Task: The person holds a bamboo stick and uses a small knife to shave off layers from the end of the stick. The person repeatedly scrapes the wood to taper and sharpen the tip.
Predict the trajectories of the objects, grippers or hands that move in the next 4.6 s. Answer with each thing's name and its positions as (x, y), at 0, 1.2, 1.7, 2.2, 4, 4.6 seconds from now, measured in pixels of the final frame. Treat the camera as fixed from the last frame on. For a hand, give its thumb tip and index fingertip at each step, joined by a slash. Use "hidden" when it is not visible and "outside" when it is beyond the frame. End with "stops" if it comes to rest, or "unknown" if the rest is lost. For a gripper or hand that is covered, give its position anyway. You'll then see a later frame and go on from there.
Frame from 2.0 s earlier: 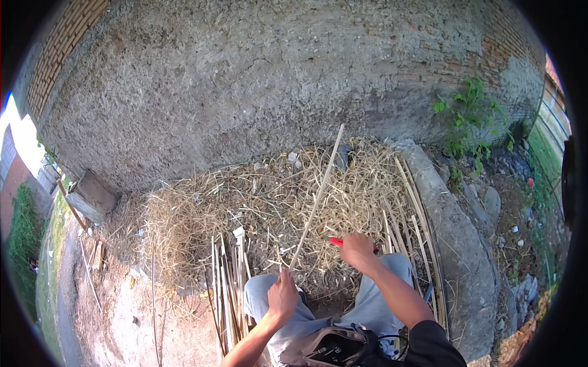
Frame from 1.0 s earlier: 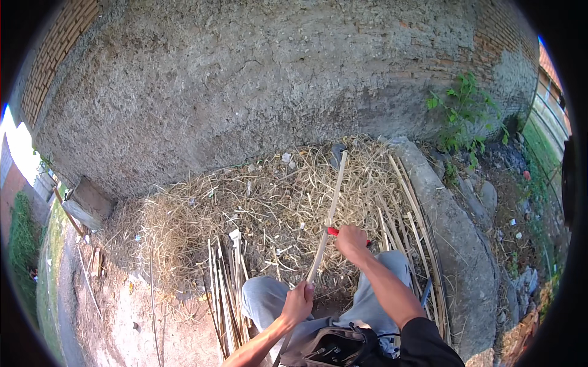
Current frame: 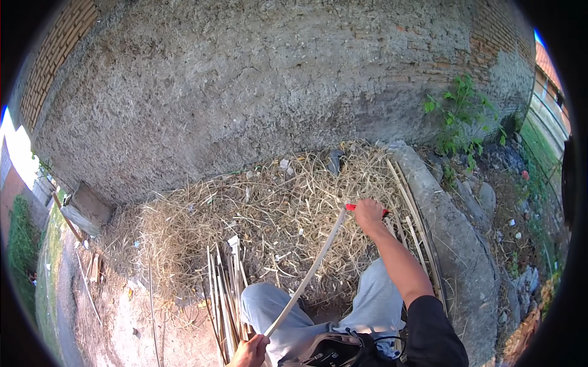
long flat bamboo strip: (287, 310) (302, 266) (304, 274) (305, 283) (281, 319) (277, 312)
small red utility knife: (360, 208) (321, 271) (324, 266) (334, 246) (369, 211) (356, 215)
left hand: (263, 341)/(264, 342) (296, 286)/(298, 289) (299, 284)/(302, 292) (300, 296)/(302, 302) outside (256, 349)/(261, 359)
right hand: (360, 207)/(361, 209) (317, 276)/(322, 274) (325, 266)/(325, 266) (334, 247)/(336, 248) (367, 211)/(370, 212) (345, 221)/(357, 225)

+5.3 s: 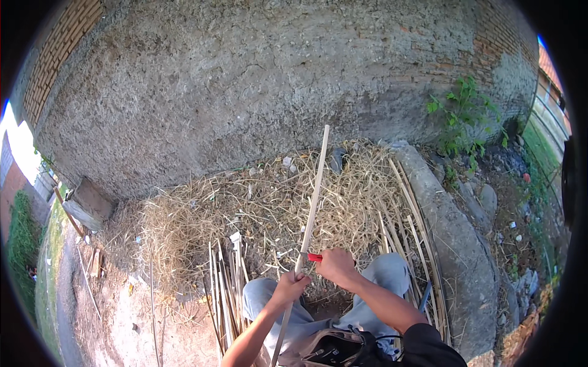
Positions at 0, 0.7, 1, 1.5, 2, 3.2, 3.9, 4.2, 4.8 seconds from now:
long flat bamboo strip: (303, 252) (303, 258) (304, 266) (307, 289) (297, 306) (281, 283) (290, 277) (291, 268) (297, 243)
small red utility knife: (324, 260) (326, 238) (333, 224) (351, 206) (349, 204) (353, 202) (370, 209) (372, 209) (397, 211)
left hand: (312, 277)/(303, 286) (307, 287)/(298, 288) (304, 301)/(294, 302) (298, 332)/(287, 332) (283, 355)/(276, 354) (251, 345)/(245, 347) (254, 321)/(248, 322) (248, 309)/(243, 309) (279, 255)/(272, 250)
right hand: (318, 262)/(326, 262) (324, 241)/(328, 241) (329, 229)/(334, 227) (349, 208)/(353, 208) (347, 207)/(351, 207) (340, 191)/(336, 197) (354, 202)/(355, 205) (361, 197)/(359, 202) (393, 190)/(390, 194)

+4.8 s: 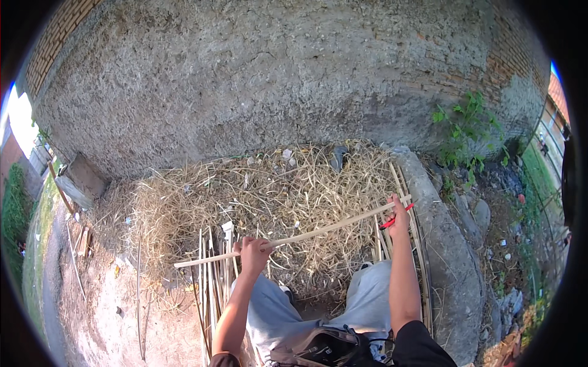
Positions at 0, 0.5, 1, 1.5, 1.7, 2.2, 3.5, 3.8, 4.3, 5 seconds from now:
long flat bamboo strip: (294, 239) (301, 239) (306, 226) (309, 237) (305, 238) (293, 238) (295, 236) (299, 236) stops
small red utility knife: (398, 217) (402, 220) (412, 222) (409, 224) (406, 223) (402, 221) (404, 220) (406, 220) (409, 223) (409, 226)
left hand: (274, 250)/(267, 244) (278, 249)/(267, 236) (228, 237)/(230, 235) (233, 240)/(236, 238) (234, 243)/(235, 239) (231, 246)/(229, 245) (232, 246)/(232, 245) (231, 246)/(231, 248) (235, 243)/(235, 246) (240, 244)/(241, 243)
right hand: (396, 196)/(392, 199) (406, 202)/(398, 206) (419, 206)/(410, 208) (416, 204)/(409, 208) (414, 204)/(407, 208) (403, 205)/(399, 207) (400, 204)/(399, 209) (400, 203)/(399, 209) (404, 206)/(404, 214) (410, 209)/(408, 216)

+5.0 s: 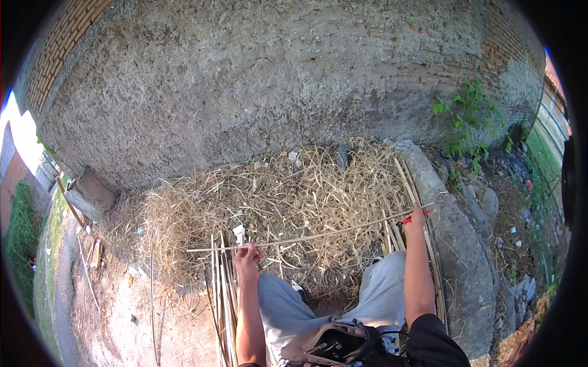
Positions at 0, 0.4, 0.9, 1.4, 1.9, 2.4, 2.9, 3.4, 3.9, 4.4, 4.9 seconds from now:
long flat bamboo strip: (311, 238) (321, 220) (331, 221) (233, 202) (261, 202) (300, 257) (320, 254) (310, 263) (309, 269) (312, 283) (301, 299)
small red utility knife: (416, 217) (410, 212) (405, 210) (391, 217) (382, 200) (325, 252) (334, 242) (327, 255) (325, 267) (348, 244) (357, 222)
left hand: (251, 245)/(252, 244) (294, 233)/(297, 228) (293, 228)/(289, 235) (191, 193)/(193, 186) (256, 210)/(258, 204) (297, 258)/(304, 262) (312, 263)/(318, 266) (302, 276)/(310, 280) (302, 276)/(312, 281) (301, 295)/(310, 303) (285, 315)/(293, 324)
right hand: (415, 201)/(414, 207) (412, 196)/(411, 202) (408, 193)/(407, 199) (400, 195)/(393, 204) (382, 198)/(378, 199) (320, 255)/(322, 250) (325, 243)/(327, 245) (329, 254)/(327, 247) (323, 269)/(324, 263) (343, 245)/(346, 243) (353, 222)/(357, 220)

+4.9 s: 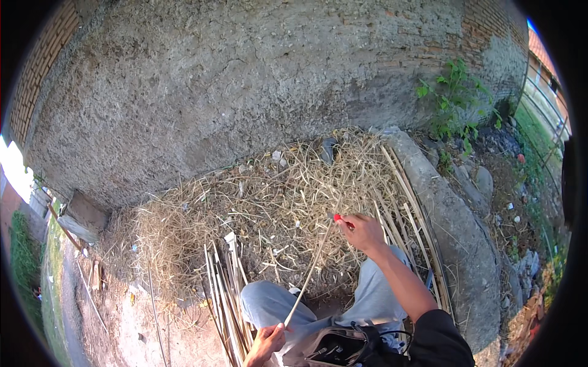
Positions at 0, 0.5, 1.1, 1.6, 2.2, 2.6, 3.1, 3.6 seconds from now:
long flat bamboo strip: (296, 306) (288, 297) (301, 276) (302, 305) (281, 303) (300, 270) (305, 276) (302, 278)
small red utility knife: (345, 222) (353, 214) (317, 274) (355, 220) (358, 213) (318, 271) stops
left hand: (282, 324)/(292, 332) (276, 319)/(283, 325) (294, 291)/(306, 295) (288, 325)/(296, 330) (277, 326)/(282, 324) (291, 294)/(302, 297) (297, 288)/(308, 292) (292, 294)/(303, 299)
right hand: (341, 223)/(344, 219) (348, 215)/(351, 213) (316, 279)/(316, 272) (351, 222)/(355, 220) (355, 214)/(359, 213) (315, 275)/(318, 271) stops

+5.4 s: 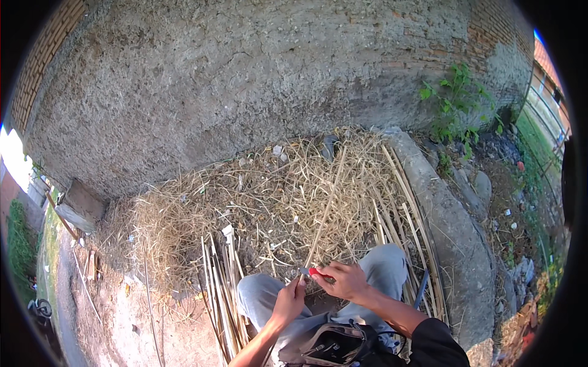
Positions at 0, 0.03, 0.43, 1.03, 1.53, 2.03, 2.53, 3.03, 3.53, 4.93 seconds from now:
long flat bamboo strip: (305, 269) (305, 269) (310, 273) (305, 273) (302, 290) (288, 304) (265, 312) (284, 282) (300, 259) (290, 305)
small red utility knife: (321, 274) (321, 274) (328, 262) (329, 244) (350, 216) (357, 201) (370, 199) (332, 231) (317, 263) (357, 202)
left hand: (303, 282)/(305, 281) (303, 282)/(304, 281) (307, 290)/(306, 284) (301, 297)/(300, 294) (293, 315)/(292, 309) (278, 324)/(277, 318) (254, 333)/(256, 332) (276, 302)/(282, 303) (297, 277)/(302, 278) (279, 325)/(279, 333)
right hand: (316, 277)/(322, 272) (316, 277)/(322, 272) (323, 264)/(328, 259) (324, 247)/(330, 241) (345, 216)/(351, 217) (352, 200)/(357, 201) (367, 198)/(373, 201) (327, 232)/(332, 232) (311, 266)/(318, 261) (352, 200)/(359, 203)

